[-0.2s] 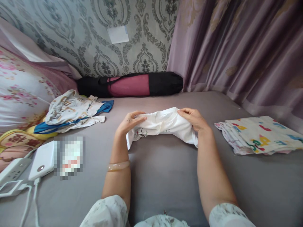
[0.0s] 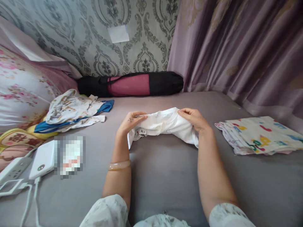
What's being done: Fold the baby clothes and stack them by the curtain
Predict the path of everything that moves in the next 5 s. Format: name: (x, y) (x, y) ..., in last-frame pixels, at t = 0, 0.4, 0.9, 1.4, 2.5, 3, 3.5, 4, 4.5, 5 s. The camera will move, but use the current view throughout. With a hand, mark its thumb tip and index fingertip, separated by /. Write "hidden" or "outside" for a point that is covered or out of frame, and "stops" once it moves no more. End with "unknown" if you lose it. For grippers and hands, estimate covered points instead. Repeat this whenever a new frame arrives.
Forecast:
white baby shirt with bear print: (163, 123) (163, 123) (165, 123) (159, 129) (159, 93) (159, 101) (162, 132) (163, 119) (165, 121) (160, 103)
left hand: (148, 117)/(148, 117) (143, 112)/(146, 112) (151, 113)/(149, 113) (138, 115)/(136, 116) (129, 68)/(126, 70) unknown
right hand: (178, 112)/(178, 114) (178, 112)/(178, 114) (179, 113)/(178, 115) (184, 122)/(183, 122) (206, 61)/(202, 67) (197, 66)/(196, 73) (193, 86)/(196, 90) (194, 101)/(189, 101) (185, 78)/(187, 81) (191, 76)/(190, 79)

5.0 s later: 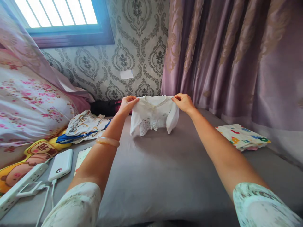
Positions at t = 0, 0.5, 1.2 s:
white baby shirt with bear print: (155, 114) (157, 118) (156, 155)
left hand: (140, 99)/(138, 101) (136, 98)/(137, 99) (139, 119)/(136, 122)
right hand: (172, 98)/(172, 100) (175, 98)/(173, 99) (169, 119)/(172, 122)

